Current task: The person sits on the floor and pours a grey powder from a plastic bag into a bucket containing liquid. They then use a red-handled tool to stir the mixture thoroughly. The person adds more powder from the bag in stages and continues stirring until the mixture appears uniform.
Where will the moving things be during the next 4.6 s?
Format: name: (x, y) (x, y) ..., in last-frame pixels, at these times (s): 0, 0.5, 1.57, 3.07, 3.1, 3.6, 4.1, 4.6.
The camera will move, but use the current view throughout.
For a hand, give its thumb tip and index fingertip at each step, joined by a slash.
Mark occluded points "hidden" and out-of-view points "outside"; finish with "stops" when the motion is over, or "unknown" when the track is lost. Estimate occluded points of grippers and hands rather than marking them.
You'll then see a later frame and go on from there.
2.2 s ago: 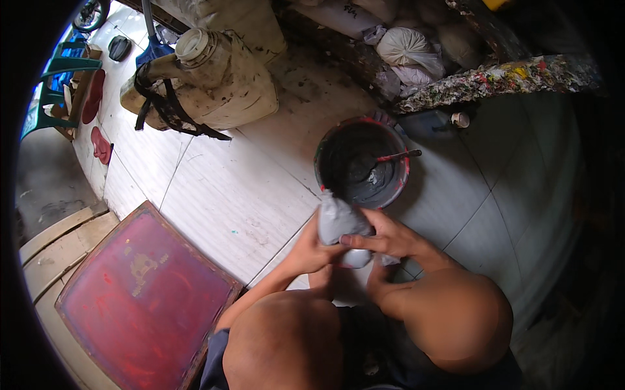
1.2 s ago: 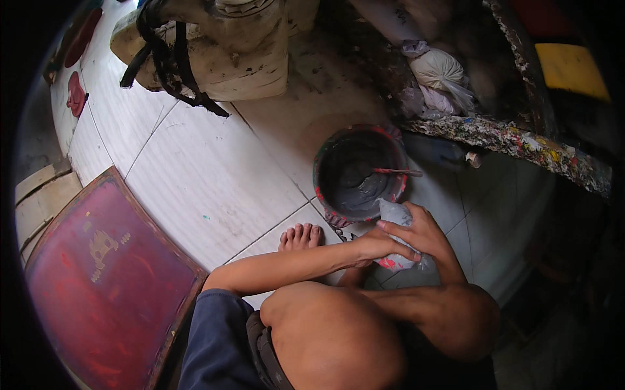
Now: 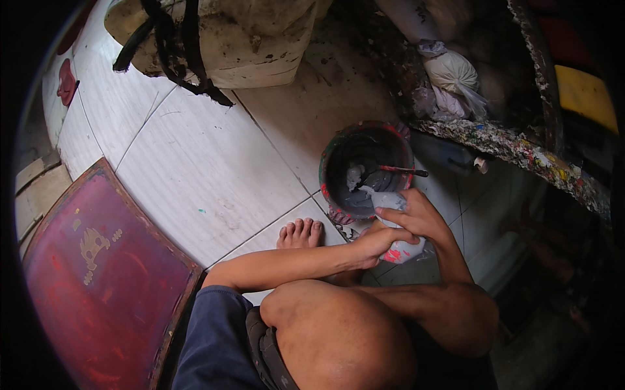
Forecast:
plastic bag of grey material: (396, 226) (397, 224) (368, 214) (407, 196) (408, 196) (406, 197) (399, 190) (391, 196)
red-handled stirring tool: (394, 170) (394, 170) hidden hidden hidden hidden hidden (410, 173)
left hand: (414, 239)/(416, 224) (413, 235)/(415, 222) (377, 217)/(384, 211) (425, 209)/(428, 201) (424, 209)/(427, 200) (419, 212)/(421, 205) (415, 198)/(416, 196) (390, 227)/(389, 212)
right hand: (383, 212)/(384, 207) (383, 206)/(385, 203) (356, 201)/(366, 194) (392, 174)/(399, 170) (391, 175)/(399, 171) (388, 171)/(392, 172) (383, 166)/(387, 162) (426, 171)/(424, 175)

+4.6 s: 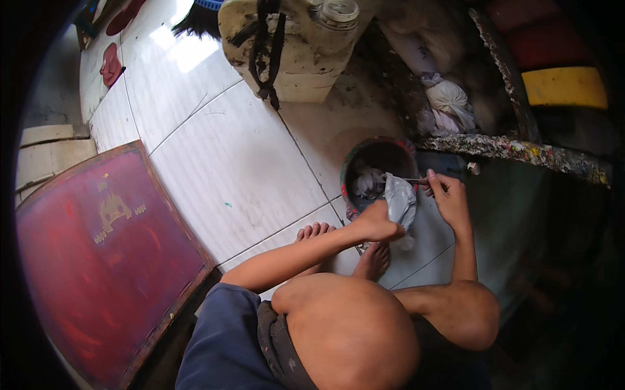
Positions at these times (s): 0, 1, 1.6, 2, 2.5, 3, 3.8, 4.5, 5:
plastic bag of grey material: (399, 203) (306, 138) (302, 133) stops
red-handled stirring tool: (415, 180) (388, 193) (406, 174) (380, 206) (375, 193) (376, 189) (405, 173) (385, 197) (384, 193)
left hand: (399, 228)/(398, 217) (300, 151)/(295, 121) (348, 156)/(350, 148) (350, 155)/(352, 148) (353, 154)/(354, 147) (354, 154)/(356, 148) (357, 153)/(358, 145) (347, 152)/(347, 144) (342, 151)/(341, 143)
right hand: (428, 177)/(427, 183) (397, 197)/(399, 196) (410, 187)/(412, 181) (387, 216)/(383, 212) (385, 199)/(391, 199) (383, 193)/(390, 194) (409, 199)/(409, 194) (391, 199)/(394, 200) (390, 189)/(394, 188)

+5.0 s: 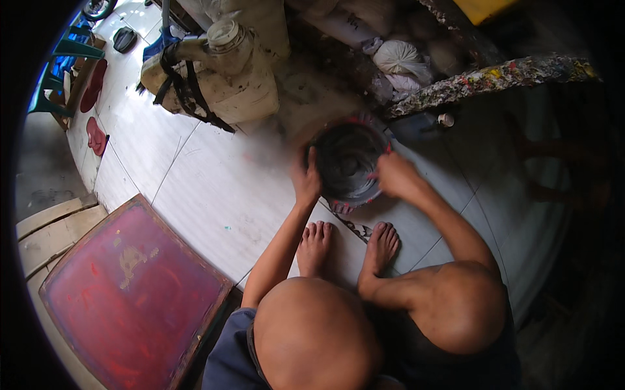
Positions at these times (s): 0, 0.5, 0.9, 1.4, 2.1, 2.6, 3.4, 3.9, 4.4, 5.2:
red-handled stirring tool: (372, 175) (378, 164) (356, 170) (376, 165) (379, 145) (383, 154) (372, 141) (361, 149) (351, 157) (378, 168)
left hand: (312, 148)/(312, 140) (314, 145)/(314, 135) (321, 144)/(321, 133) (324, 136)/(320, 126) (324, 139)/(321, 129) (321, 142)/(317, 132) (317, 142)/(314, 133) (315, 138)/(315, 131) (313, 139)/(315, 132) (322, 125)/(321, 121)
right hand: (377, 169)/(381, 167) (385, 168)/(388, 163) (369, 170)/(374, 169) (389, 174)/(387, 162) (394, 161)/(393, 152) (392, 170)/(391, 168) (378, 155)/(378, 152) (367, 158)/(371, 151) (362, 162)/(367, 159) (386, 177)/(390, 177)

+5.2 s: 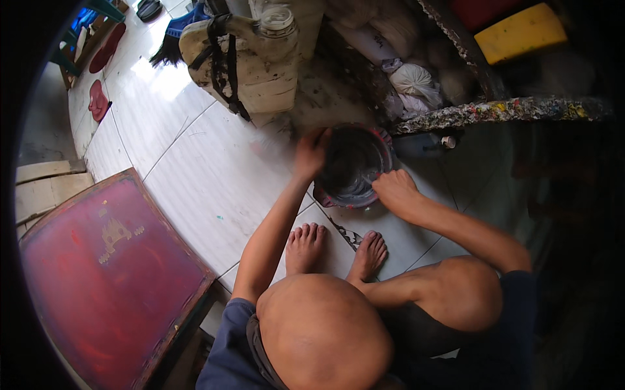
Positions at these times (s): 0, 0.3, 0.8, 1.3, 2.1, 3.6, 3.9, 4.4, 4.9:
red-handled stirring tool: (375, 178) (348, 168) (363, 159) (379, 162) (367, 162) (351, 151) (386, 185) (358, 176) (359, 174)
left hand: (329, 130)/(328, 127) (327, 132)/(327, 130) (323, 146)/(322, 142) (335, 128)/(332, 125) (321, 149)/(321, 144) (323, 152)/(323, 144) (326, 153)/(325, 145) stops
right hand: (381, 188)/(385, 188) (352, 173)/(355, 172) (365, 172)/(368, 171) (386, 169)/(391, 169) (370, 166)/(374, 167) (368, 155)/(363, 147) (397, 190)/(398, 189) (362, 179)/(366, 182) (361, 178)/(365, 181)

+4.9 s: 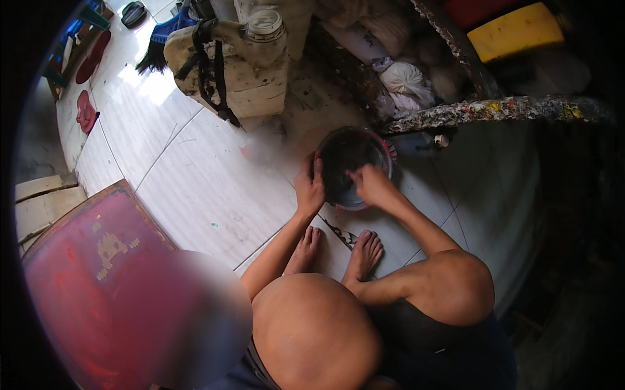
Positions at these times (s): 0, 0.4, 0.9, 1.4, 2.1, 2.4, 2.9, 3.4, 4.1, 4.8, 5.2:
red-handled stirring tool: (351, 175) (378, 163) (344, 188) (369, 161) (378, 176) (372, 162) (351, 197) (338, 167) (347, 187) (382, 178) (383, 184)
left hand: (319, 159)/(317, 152) (317, 160)/(315, 152) (332, 138)/(332, 136) (332, 138)/(332, 133) (329, 140)/(329, 136) (329, 136)/(331, 133) (310, 157)/(316, 151) (308, 158)/(317, 153) (309, 157)/(315, 151) (310, 159)/(317, 154) (309, 160)/(316, 157)
right hand: (353, 179)/(357, 181) (380, 168)/(385, 167) (354, 193)/(356, 195) (375, 169)/(378, 168) (372, 176)/(379, 179) (374, 168)/(379, 169) (363, 202)/(362, 201) (345, 181)/(346, 180) (360, 191)/(362, 188) (390, 189)/(392, 186) (388, 191)/(391, 188)

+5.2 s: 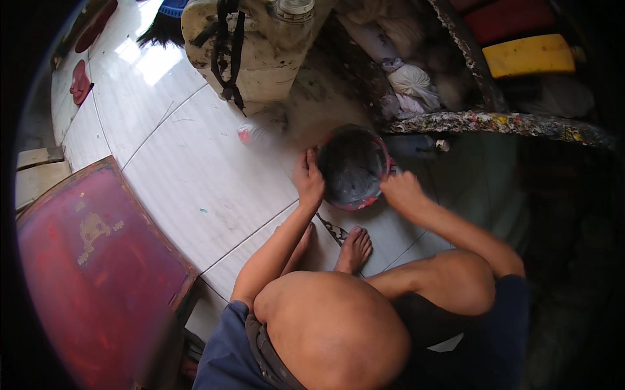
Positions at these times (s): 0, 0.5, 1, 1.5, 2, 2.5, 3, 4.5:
red-handled stirring tool: (381, 182) (365, 169) (370, 162) (359, 146) (372, 157) (377, 175) (378, 174) (360, 191)
right hand: (386, 190)/(389, 188) (367, 174)/(370, 176) (372, 172)/(375, 170) (375, 155)/(374, 151) (383, 170)/(383, 167) (376, 176)/(378, 179) (377, 178)/(384, 179) (371, 199)/(370, 197)

